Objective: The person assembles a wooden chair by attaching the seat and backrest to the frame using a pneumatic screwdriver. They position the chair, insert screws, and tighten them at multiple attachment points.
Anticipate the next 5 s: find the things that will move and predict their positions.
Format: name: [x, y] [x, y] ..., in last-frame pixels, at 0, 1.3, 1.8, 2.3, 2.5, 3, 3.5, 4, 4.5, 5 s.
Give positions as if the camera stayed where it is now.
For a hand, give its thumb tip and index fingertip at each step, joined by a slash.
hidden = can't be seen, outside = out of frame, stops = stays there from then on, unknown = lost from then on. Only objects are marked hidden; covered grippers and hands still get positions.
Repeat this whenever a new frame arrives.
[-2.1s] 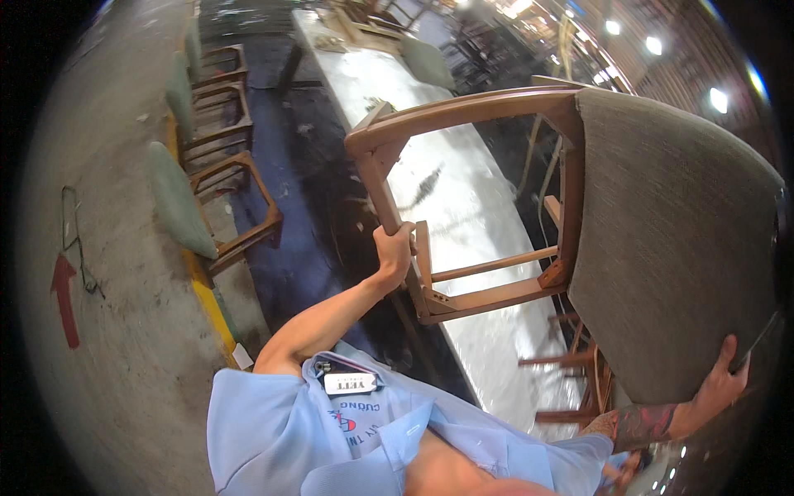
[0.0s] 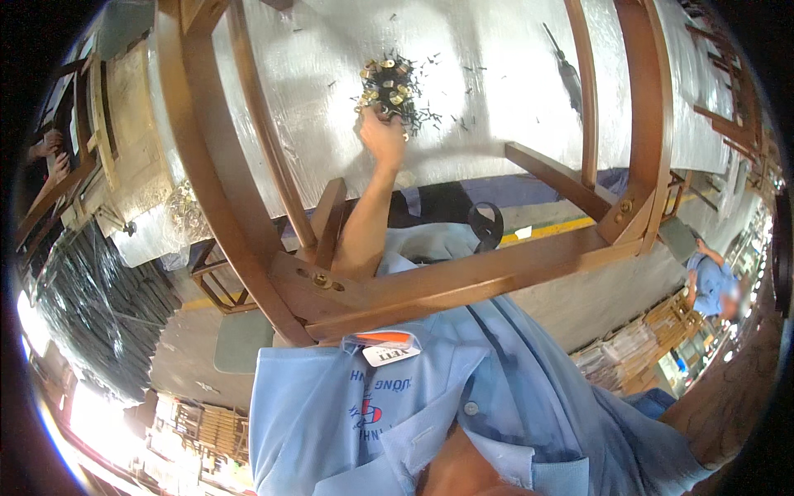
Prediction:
handful of brass brackets and screws: [383, 112] [355, 107] [336, 119] hidden hidden hidden [330, 255] [187, 181] [175, 152] [174, 151]
small brass bracket: hidden hidden hidden hidden hidden hidden hidden hidden [140, 158] outside
left hand: [397, 120]/[380, 108] [342, 92]/[353, 91] [329, 117]/[340, 129] [349, 110]/[335, 110] [351, 100]/[344, 103] [394, 175]/[394, 182] [314, 242]/[322, 244] [169, 173]/[183, 154] [180, 117]/[213, 122] [136, 123]/[155, 77]

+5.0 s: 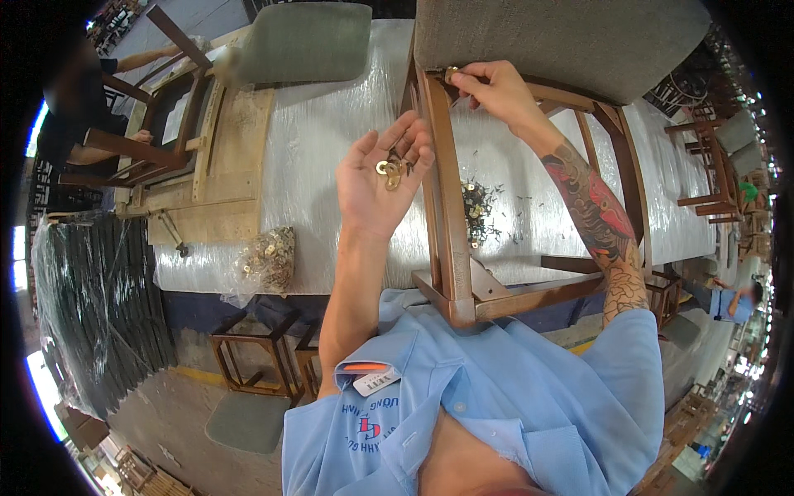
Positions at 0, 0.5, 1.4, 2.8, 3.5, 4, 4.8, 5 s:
handful of brass brackets and screws: [392, 170] [402, 172] [417, 176] [330, 205] hidden hidden hidden hidden
left hand: [371, 135]/[410, 118] [367, 135]/[412, 112] [358, 144]/[412, 104] [333, 181]/[334, 140] [316, 277]/[321, 268] [422, 312]/[425, 311] [352, 337]/[369, 342] [349, 335]/[375, 345]
right hand: [451, 78]/[451, 83] [437, 76]/[446, 85] [437, 186]/[443, 161] [554, 94]/[547, 79] [624, 113]/[623, 104] [618, 107]/[613, 105] [571, 221]/[567, 225] [597, 225]/[590, 221]

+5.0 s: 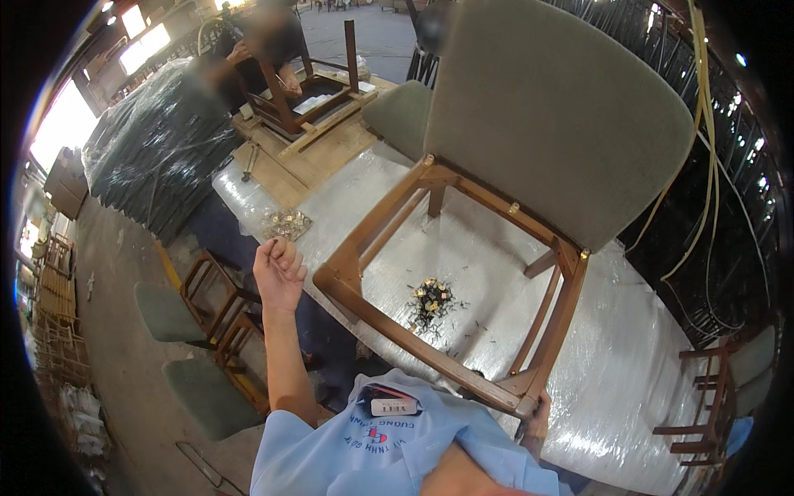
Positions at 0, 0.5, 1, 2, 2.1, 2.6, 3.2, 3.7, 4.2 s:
pneumatic screwdriver: hidden hidden [345, 258] [357, 225] [354, 226] [365, 224] [362, 214] [368, 206] [375, 205]
left hand: [270, 241]/[274, 260] [317, 196]/[320, 205] [338, 167]/[353, 164] [407, 160]/[412, 170] [412, 162]/[414, 174] [416, 155]/[416, 181] [432, 171]/[420, 184] [434, 168]/[425, 182] [435, 164]/[423, 181]
right hand: [536, 392]/[533, 386] [608, 429]/[611, 397] [401, 242]/[382, 253] [406, 267]/[382, 274] [408, 268]/[382, 273] [409, 245]/[387, 248] [400, 216]/[380, 221] [404, 208]/[382, 216] [404, 205]/[383, 211]

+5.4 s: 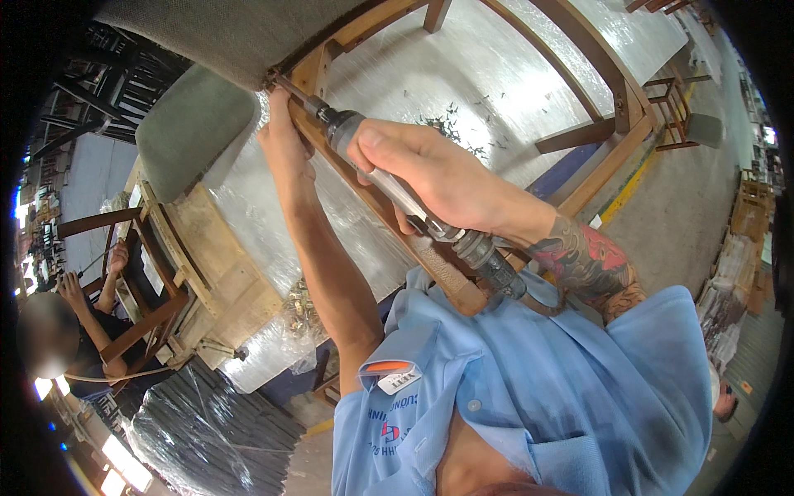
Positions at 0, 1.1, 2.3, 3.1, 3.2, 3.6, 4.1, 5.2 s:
pneumatic screwdriver: [391, 184] [383, 199] [626, 123] [644, 110] [644, 110] [637, 123] [642, 136] [648, 143]
left hand: [277, 87]/[303, 101] [264, 96]/[282, 93] [315, 17]/[303, 13] outside outside outside/[454, 3] [443, 1]/[447, 11] outside
right hand: [363, 140]/[373, 183] [344, 154]/[343, 171] [631, 87]/[613, 109] [641, 84]/[634, 101] [643, 87]/[632, 104] [634, 97]/[617, 116] [638, 110]/[625, 130] [646, 110]/[632, 130]

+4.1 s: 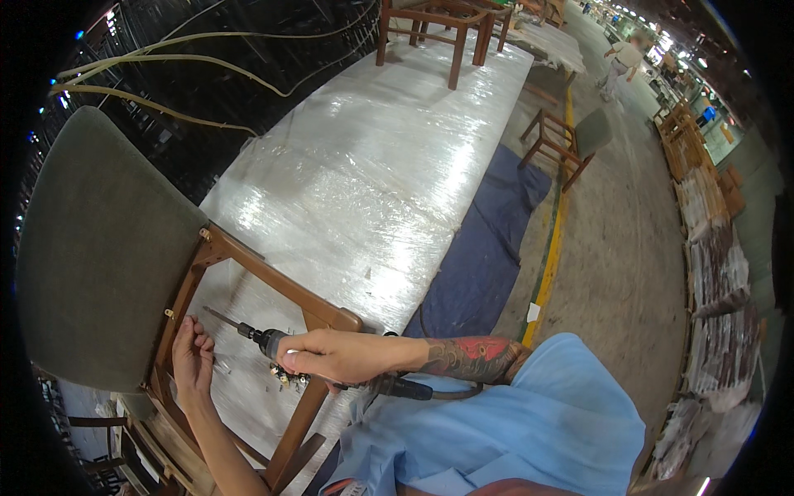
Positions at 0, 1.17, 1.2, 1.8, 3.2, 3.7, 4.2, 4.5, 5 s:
pneumatic screwdriver: [325, 365] [329, 370] [329, 371] [318, 339] [279, 295] [271, 286] [268, 271] [268, 272] [280, 337]
left hand: [184, 318]/[194, 318] [192, 292]/[197, 286] [195, 292]/[200, 285] [184, 256]/[201, 248] [215, 229]/[222, 243] [216, 229]/[225, 247] [215, 227]/[224, 245] [216, 225]/[227, 239] [198, 311]/[199, 302]
right hand: [285, 361]/[295, 377] [294, 353]/[301, 374] [294, 352]/[302, 372] [281, 324]/[277, 330] [246, 262]/[248, 281] [242, 253]/[246, 273] [238, 240]/[241, 256] [235, 240]/[241, 258] [242, 308]/[249, 324]

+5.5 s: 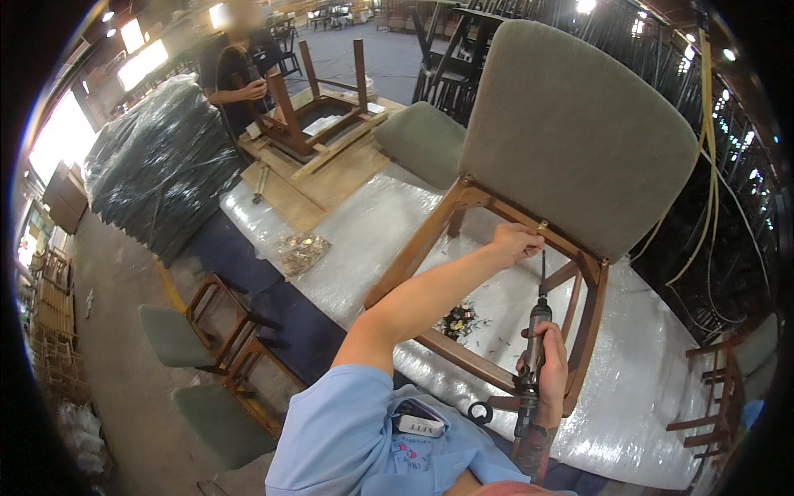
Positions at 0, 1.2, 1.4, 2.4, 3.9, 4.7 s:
pneumatic screwdriver: [533, 360] [531, 353] [531, 353] [532, 349] [536, 307] [526, 297]
right hand: [552, 329]/[538, 333] [544, 331]/[528, 335] [545, 331]/[528, 334] [542, 331]/[524, 334] [555, 275]/[539, 276] [549, 268]/[532, 272]

